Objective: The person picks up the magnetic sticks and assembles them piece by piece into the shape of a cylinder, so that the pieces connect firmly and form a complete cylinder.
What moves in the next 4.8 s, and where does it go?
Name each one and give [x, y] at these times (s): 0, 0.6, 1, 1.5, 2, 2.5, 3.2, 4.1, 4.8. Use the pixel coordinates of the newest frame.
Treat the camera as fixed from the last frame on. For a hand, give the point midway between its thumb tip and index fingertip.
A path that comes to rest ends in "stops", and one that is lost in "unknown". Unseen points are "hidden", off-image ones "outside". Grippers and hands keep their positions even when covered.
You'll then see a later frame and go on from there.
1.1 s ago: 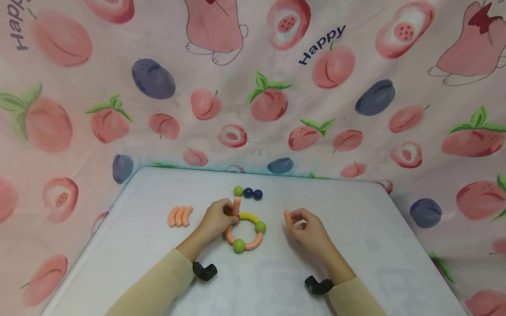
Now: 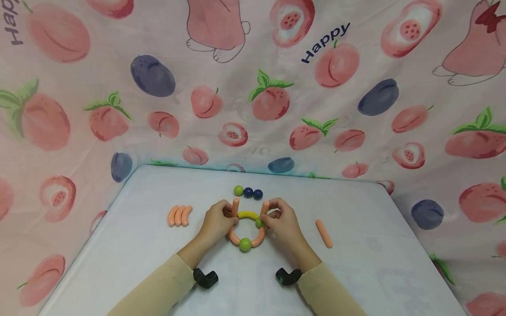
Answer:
magnetic ring base with balls and upright stick: [247, 230] [247, 232] [247, 233] [250, 234] [254, 236] [257, 237] [261, 238] stops
straight peach magnetic stick: [324, 233] [324, 233] [324, 233] [324, 233] [324, 233] [311, 234] [292, 230] [281, 232] [280, 231]
left hand: [238, 215] [236, 219] [234, 222] [236, 226] [239, 231] [241, 234] [247, 238] stops
right hand: [264, 211] [268, 211] [284, 216] [312, 222] [327, 228] [313, 233] [292, 231] [280, 234] [279, 235]

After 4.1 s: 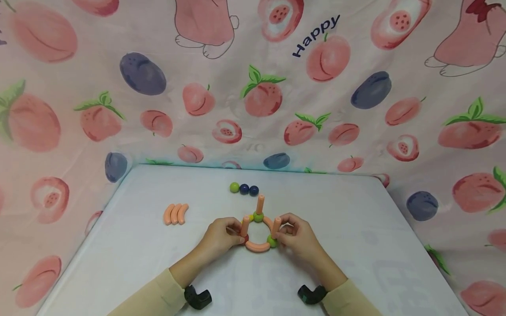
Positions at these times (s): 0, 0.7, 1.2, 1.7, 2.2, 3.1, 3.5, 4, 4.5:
green magnetic ball: [234, 187] [234, 187] [234, 187] [234, 187] [235, 187] [247, 186] [261, 189] [262, 192] [262, 194]
left hand: [246, 236] [244, 235] [222, 222] [223, 195] [237, 188] [251, 186] [264, 189] [264, 195] [263, 210]

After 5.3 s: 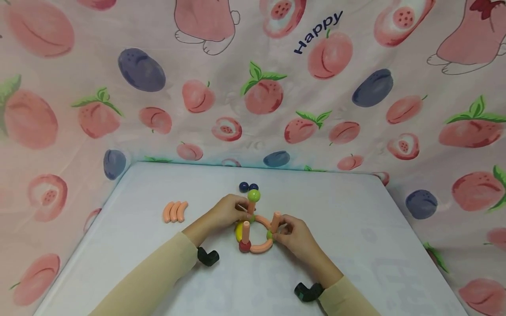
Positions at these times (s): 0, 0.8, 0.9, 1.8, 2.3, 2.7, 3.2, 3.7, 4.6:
magnetic ring base with balls and upright stick: [254, 234] [251, 235] [250, 235] [244, 235] [242, 237] stops
straight peach magnetic stick: [251, 208] [242, 212] [241, 213] [229, 218] [225, 223] stops
straight peach magnetic stick: [275, 222] [272, 218] [271, 217] [258, 210] [252, 210] stops
green magnetic ball: [254, 196] [244, 199] [242, 200] [230, 206] [227, 211] [224, 213] stops
left hand: [256, 214] [246, 218] [245, 219] [232, 223] [227, 229] [220, 226] [240, 188] [243, 192] [247, 190]
right hand: [273, 230] [268, 226] [267, 225] [255, 218] [249, 217] stops

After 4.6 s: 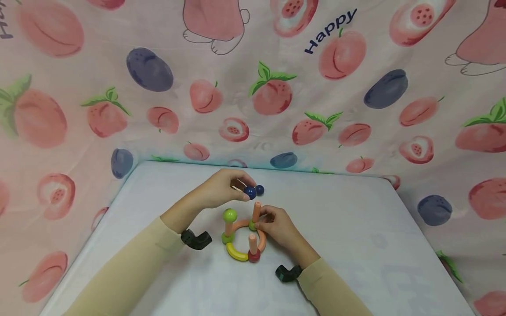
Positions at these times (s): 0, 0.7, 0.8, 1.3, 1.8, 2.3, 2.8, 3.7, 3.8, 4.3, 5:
curved peach magnetic stick: [186, 213] [186, 213] [186, 213] [186, 213] [186, 213] [188, 212] [199, 219] [238, 196] stops
left hand: [254, 192] [261, 200] [261, 200] [254, 196] [215, 196] [195, 203] [201, 216] [240, 194] [241, 195] [241, 197] [237, 213]

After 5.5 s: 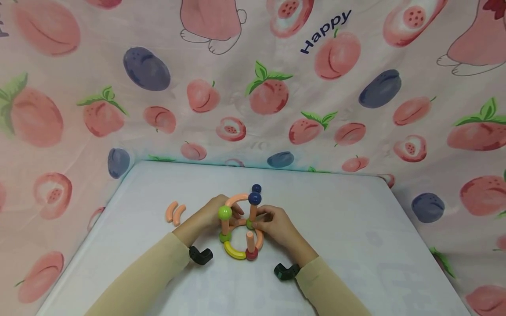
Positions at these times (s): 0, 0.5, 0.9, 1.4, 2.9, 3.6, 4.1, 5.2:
magnetic ring base with balls and upright stick: [243, 240] [241, 239] [240, 238] [244, 236] [257, 237] stops
straight peach magnetic stick: [225, 226] [225, 232] [224, 237] [234, 240] [262, 248] stops
straight peach magnetic stick: [253, 212] [246, 211] [240, 209] [239, 209] hidden hidden hidden hidden
green magnetic ball: [225, 212] [224, 218] [224, 223] [234, 227] [264, 235] stops
dark blue magnetic ball: [255, 198] [246, 197] [240, 195] [238, 195] [243, 207] stops
dark blue magnetic ball: [256, 189] [256, 189] [256, 189] [256, 189] [256, 189] [256, 189] [249, 194] [270, 201]
curved peach magnetic stick: [236, 198] [229, 202] [224, 205] [227, 209] [246, 227] stops
right hand: [253, 220] [260, 222] [262, 233] [261, 233] [271, 224] stops

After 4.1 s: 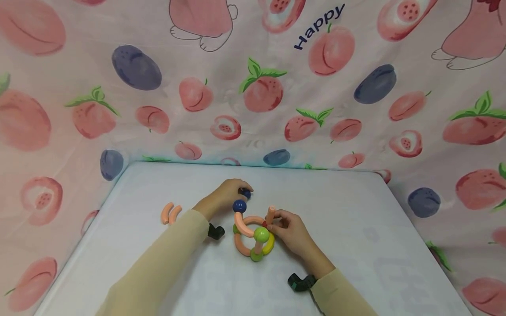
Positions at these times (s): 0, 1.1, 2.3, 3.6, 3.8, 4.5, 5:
dark blue magnetic ball: [245, 193] [266, 200] stops
curved peach magnetic stick: [173, 213] hidden hidden [178, 221] [185, 219] [230, 187] [251, 195]
left hand: [252, 194] [269, 201] [240, 186] [186, 218] [195, 217] [238, 185] [258, 192]

